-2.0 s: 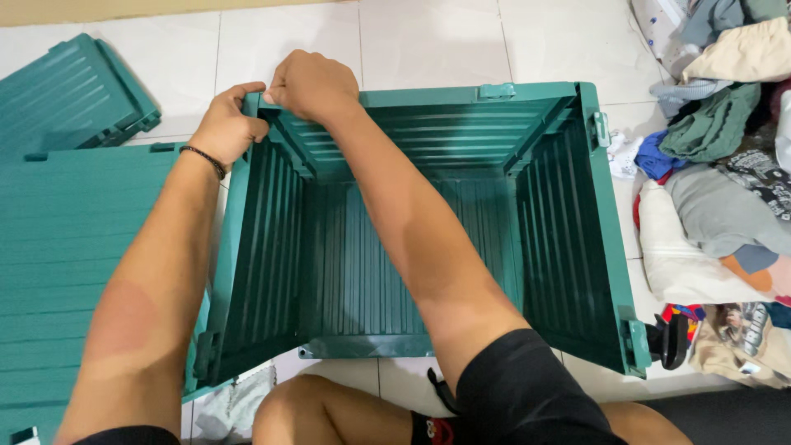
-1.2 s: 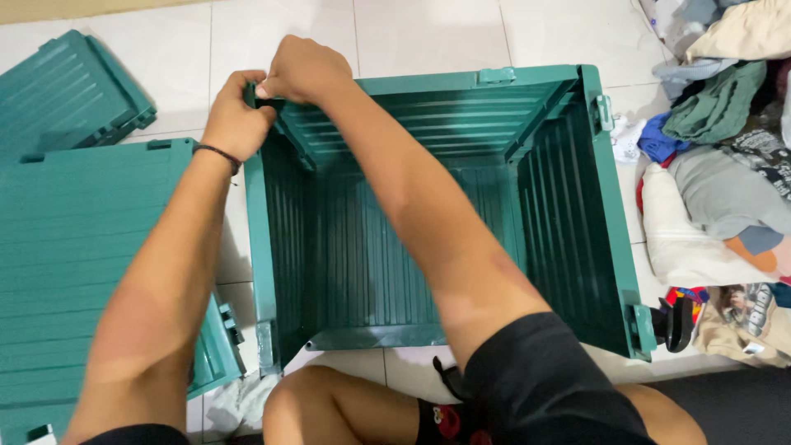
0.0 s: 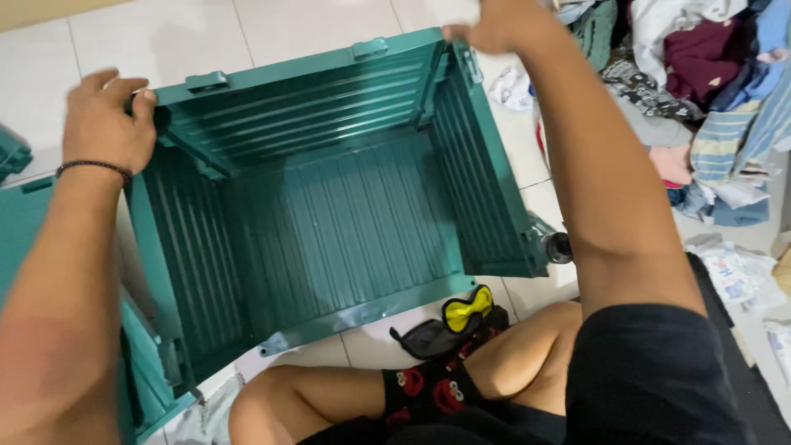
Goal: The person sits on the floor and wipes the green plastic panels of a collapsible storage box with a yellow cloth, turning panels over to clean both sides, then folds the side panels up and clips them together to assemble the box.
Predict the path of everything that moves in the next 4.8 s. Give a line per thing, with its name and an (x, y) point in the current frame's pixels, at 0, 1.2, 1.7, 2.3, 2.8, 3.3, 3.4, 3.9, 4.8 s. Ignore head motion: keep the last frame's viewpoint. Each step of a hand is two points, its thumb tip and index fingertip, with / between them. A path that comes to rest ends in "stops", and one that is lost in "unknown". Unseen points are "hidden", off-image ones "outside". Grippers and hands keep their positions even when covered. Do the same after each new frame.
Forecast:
green collapsible storage box: (334, 210) (323, 201) (330, 192) (335, 190) (379, 150) (379, 150) (379, 150) (379, 150) (377, 164)
large green ribbed plastic panel: (19, 253) (19, 253) (19, 253) (19, 253) (19, 253) (14, 336) (15, 332) outside outside
left hand: (147, 97)/(143, 86) (262, 254)/(235, 223) (212, 301)/(184, 293) (212, 256)/(194, 256) (225, 322)/(199, 312) (120, 374)/(137, 361) (112, 367)/(135, 354) (80, 353)/(113, 345) (83, 430)/(55, 410)
right hand: (446, 37)/(468, 18) (475, 100)/(463, 91) (479, 227)/(486, 203) (468, 200)/(475, 185) (474, 228)/(481, 213) (461, 245)/(461, 230) (463, 249)/(462, 234) (463, 259)/(463, 241) (448, 264)/(445, 236)

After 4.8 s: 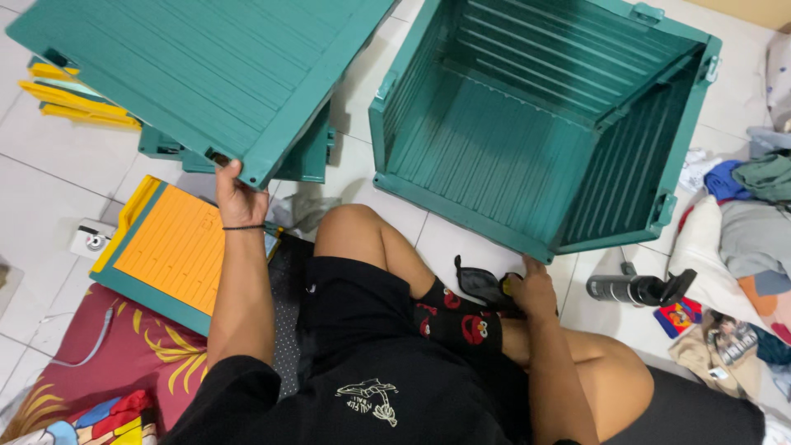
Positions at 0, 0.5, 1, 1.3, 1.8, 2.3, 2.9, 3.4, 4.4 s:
green collapsible storage box: (541, 130) (542, 108) (560, 59) (525, 94) stops
large green ribbed plastic panel: (204, 62) (175, 43) (162, 121) (237, 132) (284, 140) (373, 168) (457, 185) (475, 179) (477, 177)
yellow and gray cloth: (488, 286) (488, 286) (488, 286) (488, 286) (488, 285) (526, 287) (527, 306) (541, 291) (553, 212)
left hand: (234, 160)/(228, 138) (177, 198)/(163, 158) (115, 300)/(108, 261) (178, 292)/(168, 246) (216, 276)/(219, 236) (266, 236)/(284, 200) (351, 163)/(358, 164) (381, 166)/(374, 169) (439, 217)/(433, 175)
right hand: (508, 274)/(523, 252) (451, 242)/(462, 217) (477, 177)/(491, 152) (488, 209)/(496, 195) (488, 289)/(492, 279) (555, 247)/(558, 247) (546, 246)/(546, 259) (569, 248)/(571, 258) (575, 196)/(570, 194)

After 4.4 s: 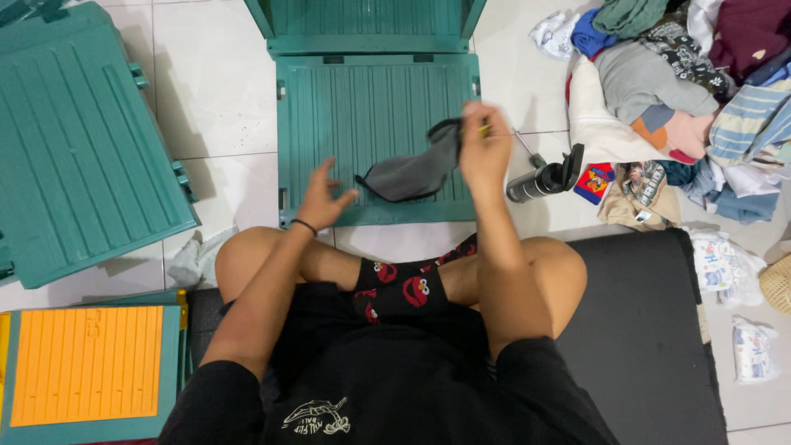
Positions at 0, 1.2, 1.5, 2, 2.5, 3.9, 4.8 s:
large green ribbed plastic panel: (374, 133) (389, 171) (389, 170) (390, 162) hidden (391, 168) (391, 167)
yellow and gray cloth: (418, 167) (388, 63) (381, 65) (393, 160) (402, 157) (384, 78) (393, 81)
left hand: (358, 189)/(332, 151) (361, 209)/(351, 177) (359, 208)/(346, 177) (359, 205)/(342, 173) unknown
right hand: (467, 114)/(463, 114) (401, 154)/(391, 128) (397, 170)/(394, 135) (424, 221)/(424, 196) (450, 219)/(440, 201) (402, 161)/(391, 132) (406, 164)/(420, 126)

